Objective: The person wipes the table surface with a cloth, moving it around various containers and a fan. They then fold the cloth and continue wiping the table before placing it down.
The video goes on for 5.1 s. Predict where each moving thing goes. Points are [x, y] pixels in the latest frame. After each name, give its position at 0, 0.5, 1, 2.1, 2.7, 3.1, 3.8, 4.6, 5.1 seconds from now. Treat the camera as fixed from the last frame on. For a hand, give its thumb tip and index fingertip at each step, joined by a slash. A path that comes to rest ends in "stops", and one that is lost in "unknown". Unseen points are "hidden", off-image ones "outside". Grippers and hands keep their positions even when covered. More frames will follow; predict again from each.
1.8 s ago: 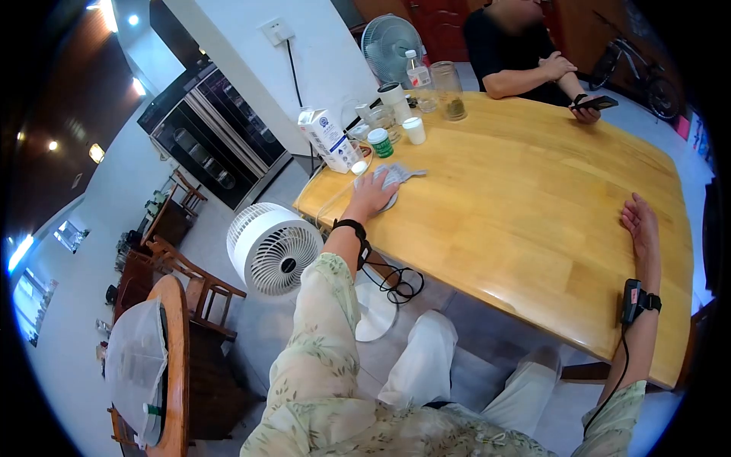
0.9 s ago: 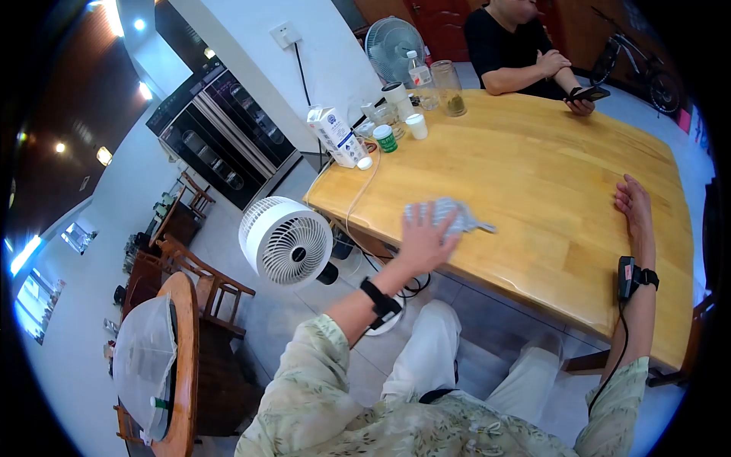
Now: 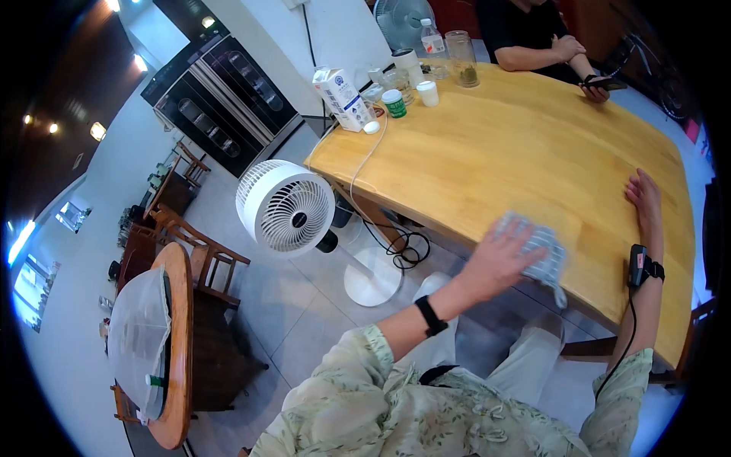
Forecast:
gray striped cloth: [535, 248] [391, 191] [375, 206] [474, 261] [373, 195] [386, 170] [456, 136] [464, 185] [383, 157]
left hand: [521, 274]/[543, 249] [391, 208]/[392, 183] [392, 200]/[395, 193] [495, 254]/[504, 249] [383, 195]/[380, 185] [405, 172]/[387, 152] [478, 137]/[467, 118] [474, 207]/[476, 178] [396, 165]/[387, 148]

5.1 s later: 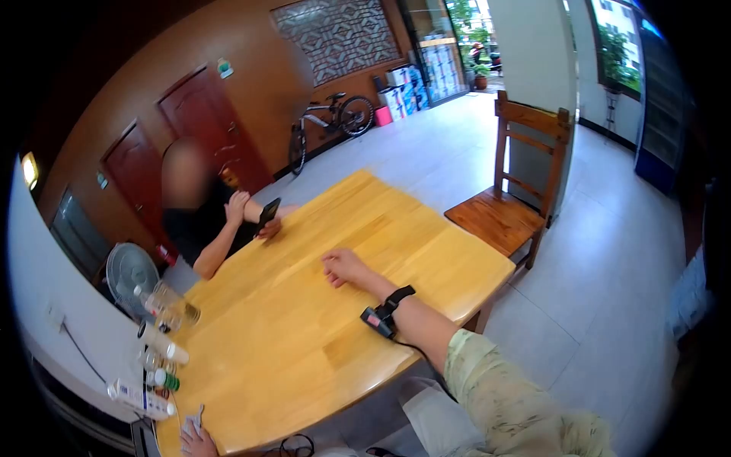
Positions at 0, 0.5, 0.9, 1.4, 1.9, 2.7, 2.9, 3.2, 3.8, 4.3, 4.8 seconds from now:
gray striped cloth: [192, 427] [248, 398] [246, 402] [246, 400] [249, 394] stops
left hand: [204, 427]/[188, 419] [263, 404]/[243, 387] [265, 405]/[243, 388] [264, 402]/[244, 386] stops
right hand: [324, 258]/[322, 258] [326, 261]/[323, 259] [307, 313]/[301, 304] [438, 392]/[438, 398] [441, 400]/[443, 411] [438, 393]/[441, 398] [437, 392]/[440, 397] [436, 389]/[441, 394] [435, 389]/[441, 395] [440, 390]/[446, 396] [445, 393]/[447, 395]

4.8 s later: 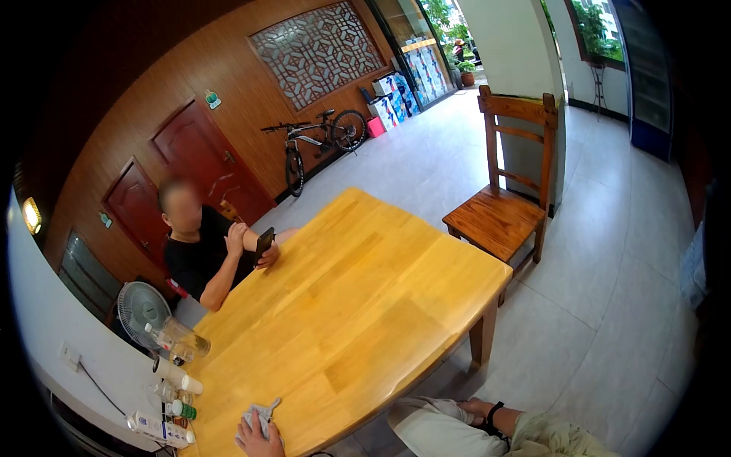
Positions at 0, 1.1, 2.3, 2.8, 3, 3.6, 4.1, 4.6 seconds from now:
gray striped cloth: [258, 419] [275, 415] [320, 390] [335, 409] [401, 364] [455, 273] [328, 337] [250, 375]
left hand: [272, 424]/[254, 411] [292, 416]/[274, 398] [242, 427]/[223, 422] [242, 428]/[224, 423] [242, 428]/[224, 423] [239, 431]/[222, 426] [239, 428]/[220, 424] [241, 426]/[221, 420]
right hand: [457, 403]/[461, 404] [344, 448]/[332, 434] [299, 425]/[294, 392] [330, 442]/[311, 419] [388, 390]/[373, 369] [431, 276]/[439, 245] [309, 347]/[305, 319] [243, 395]/[234, 380]

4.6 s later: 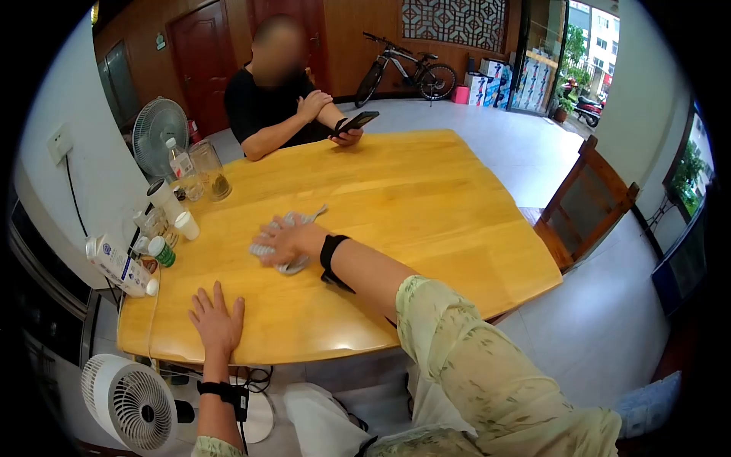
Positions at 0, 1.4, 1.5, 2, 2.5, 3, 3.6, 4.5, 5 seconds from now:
gray striped cloth: [284, 243] [504, 241] [494, 254] [343, 318] [427, 312] [539, 275] [537, 245] [307, 217] [222, 257]
right hand: [265, 263]/[257, 241] [484, 239]/[493, 214] [474, 255]/[482, 227] [325, 352]/[317, 313] [413, 338]/[410, 313] [539, 273]/[539, 256] [526, 228]/[532, 218] [275, 225]/[280, 203] [189, 275]/[192, 257]

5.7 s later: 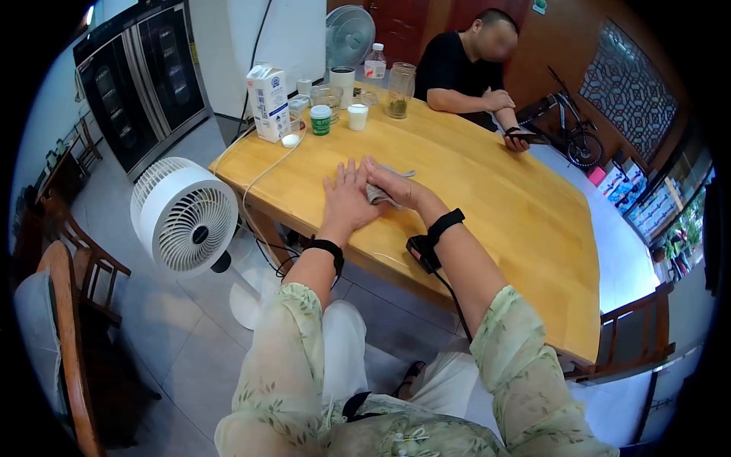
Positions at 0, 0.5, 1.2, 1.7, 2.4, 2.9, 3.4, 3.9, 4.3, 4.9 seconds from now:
gray striped cloth: [383, 189] [386, 184] [393, 184] [418, 206] [504, 298] [377, 240] [293, 184] [327, 173] [470, 221] [495, 217]
left hand: [385, 201]/[363, 158] [386, 201]/[367, 163] [389, 200]/[383, 164] [413, 229]/[424, 207] [516, 324]/[528, 296] [383, 248]/[385, 218] [303, 175]/[291, 158] [339, 167]/[330, 149] [479, 222]/[478, 196] [510, 228]/[506, 202]
right hand: [367, 158]/[361, 162] [546, 178]/[520, 172] [552, 203]/[543, 199] [535, 200]/[527, 197] [521, 203]/[516, 196] [528, 205]/[522, 198] stops

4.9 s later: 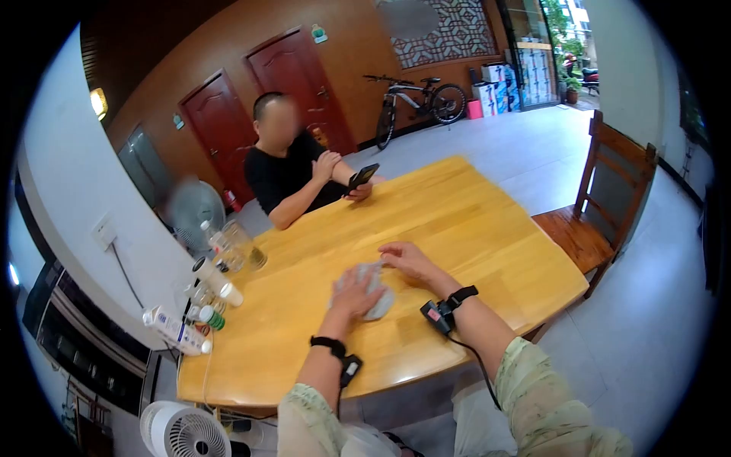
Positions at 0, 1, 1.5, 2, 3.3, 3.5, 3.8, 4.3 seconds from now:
gray striped cloth: [367, 290] [279, 305] [377, 284] [363, 356] [237, 358] [254, 343] [306, 307] [374, 301]
left hand: [384, 288]/[369, 266] [291, 292]/[276, 282] [399, 277]/[380, 257] [375, 354]/[359, 325] [245, 344]/[230, 337] [264, 331]/[250, 319] [320, 296]/[304, 282] [394, 302]/[383, 274]

